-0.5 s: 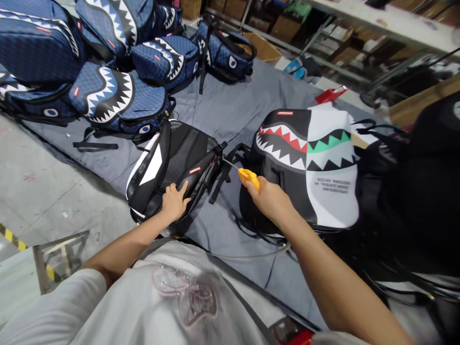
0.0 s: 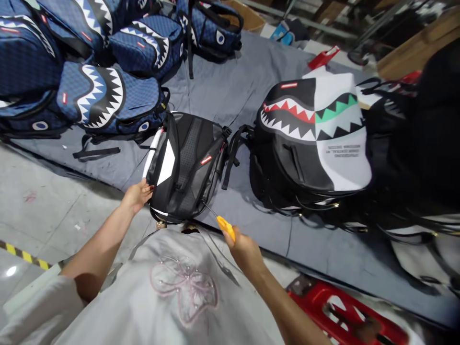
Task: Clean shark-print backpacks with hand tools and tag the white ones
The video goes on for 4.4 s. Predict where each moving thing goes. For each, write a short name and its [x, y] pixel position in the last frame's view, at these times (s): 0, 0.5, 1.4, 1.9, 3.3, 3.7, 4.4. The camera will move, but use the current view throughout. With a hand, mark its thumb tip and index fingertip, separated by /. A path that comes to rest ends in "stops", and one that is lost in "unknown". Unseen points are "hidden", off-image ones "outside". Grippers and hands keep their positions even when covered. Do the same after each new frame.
black-and-white shark backpack: [187, 168] [188, 169] [185, 168] [183, 168] [179, 161] [190, 153] [204, 183]
orange air blow gun: [226, 227] [198, 221] [209, 224] [202, 263] [201, 241] [208, 241] hidden
left hand: [145, 180]/[150, 183] [156, 176]/[165, 182] [152, 173]/[168, 180] [150, 172]/[170, 180] [175, 231]/[182, 211] [192, 184]/[194, 175] [218, 204]/[205, 199]
right hand: [225, 232]/[229, 234] [197, 227]/[201, 230] [206, 227]/[209, 231] [199, 265]/[201, 267] [201, 245]/[198, 239] [208, 246]/[200, 248] unknown

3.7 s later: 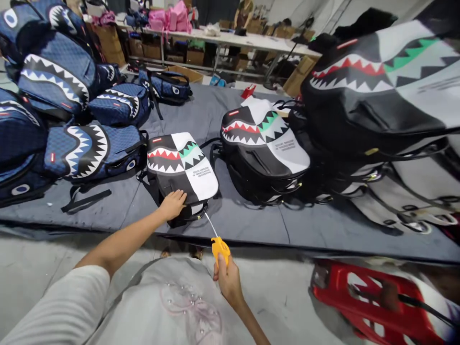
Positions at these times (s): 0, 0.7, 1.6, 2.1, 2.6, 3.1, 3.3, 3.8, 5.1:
black-and-white shark backpack: [181, 175] [200, 196] [180, 193] [184, 193] [185, 196] [183, 192] [184, 190] [196, 185] [202, 188]
orange air blow gun: [220, 250] hidden [213, 194] [208, 213] [215, 229] [201, 222] [199, 222] [209, 206] hidden
left hand: [190, 201]/[189, 193] [218, 206]/[207, 207] [167, 174]/[165, 185] [184, 177]/[179, 185] [180, 173]/[176, 182] [183, 175]/[177, 183] [185, 177]/[179, 185] [205, 183]/[197, 182] [191, 235]/[190, 233]

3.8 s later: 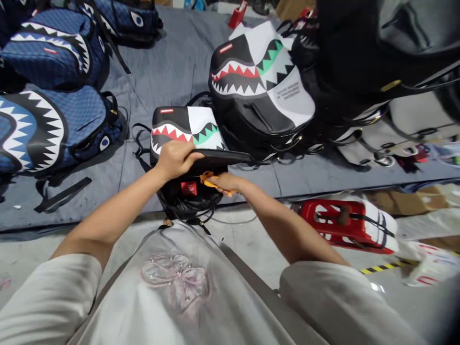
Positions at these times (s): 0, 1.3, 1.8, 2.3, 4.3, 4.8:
black-and-white shark backpack: [190, 158] [197, 158] [185, 169] [178, 171] [295, 73] [295, 73]
orange air blow gun: [210, 180] hidden [283, 211] hidden [336, 224] [344, 207]
left hand: [203, 155]/[193, 155] [192, 209]/[191, 208] [154, 190]/[154, 186] [160, 182]/[155, 182] [223, 163]/[215, 157] unknown

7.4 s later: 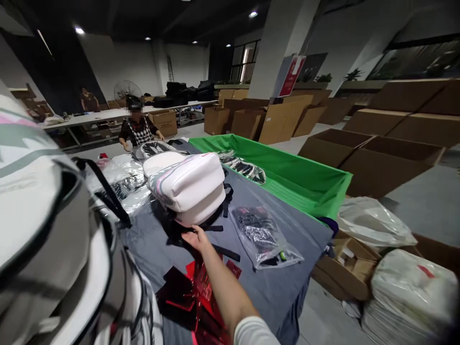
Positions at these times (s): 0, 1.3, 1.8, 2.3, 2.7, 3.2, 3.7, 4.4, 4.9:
pair of white pink-shark backpacks: [187, 187] [158, 207] stops
bunch of red hang tags: [198, 297] [198, 297] [210, 295] outside outside outside outside outside outside
right hand: [191, 224]/[188, 227] [224, 207]/[223, 209] [196, 300]/[192, 293] outside outside outside outside outside outside

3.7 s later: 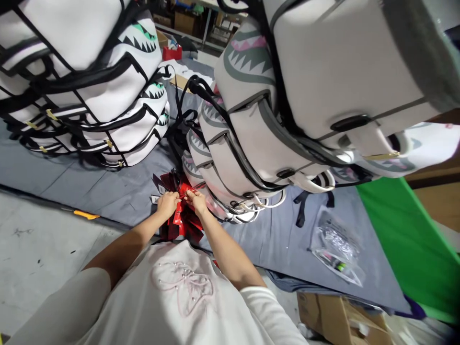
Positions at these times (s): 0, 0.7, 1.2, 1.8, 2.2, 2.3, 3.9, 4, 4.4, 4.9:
single red hang tag: hidden hidden hidden hidden hidden hidden hidden [139, 217] [153, 224] [203, 232]
left hand: [180, 200]/[180, 200] [176, 196]/[176, 197] [178, 196]/[178, 198] [181, 187]/[181, 188] [183, 191]/[184, 192] [182, 190]/[185, 192] [165, 188]/[166, 192] [157, 187]/[155, 190] [181, 203]/[181, 205] [208, 222]/[206, 226]
right hand: [185, 189]/[188, 194] [184, 196]/[187, 194] [185, 196]/[184, 196] [189, 199]/[186, 198] [185, 194]/[183, 193] [186, 192]/[184, 192] [194, 183]/[192, 185] [195, 183]/[194, 183] [205, 199]/[195, 202] [221, 219]/[217, 225]

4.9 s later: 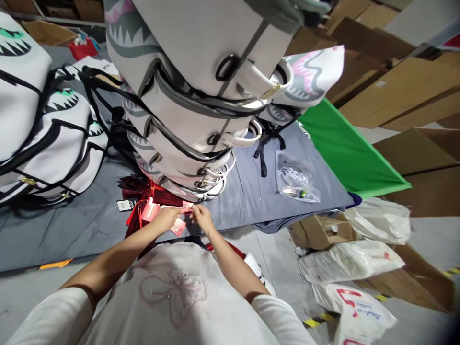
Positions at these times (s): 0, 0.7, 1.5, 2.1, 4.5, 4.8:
single red hang tag: [179, 225] [191, 215] [198, 215] [198, 216] hidden [198, 225]
left hand: [180, 214]/[181, 218] [198, 203]/[201, 204] [195, 203]/[196, 200] [201, 208]/[204, 206] [204, 210]/[202, 209] [204, 209]/[204, 209]
right hand: [191, 205]/[191, 212] [207, 203]/[204, 203] [212, 198]/[211, 201] [206, 200]/[204, 202] [202, 204]/[206, 207] [203, 204]/[206, 208]

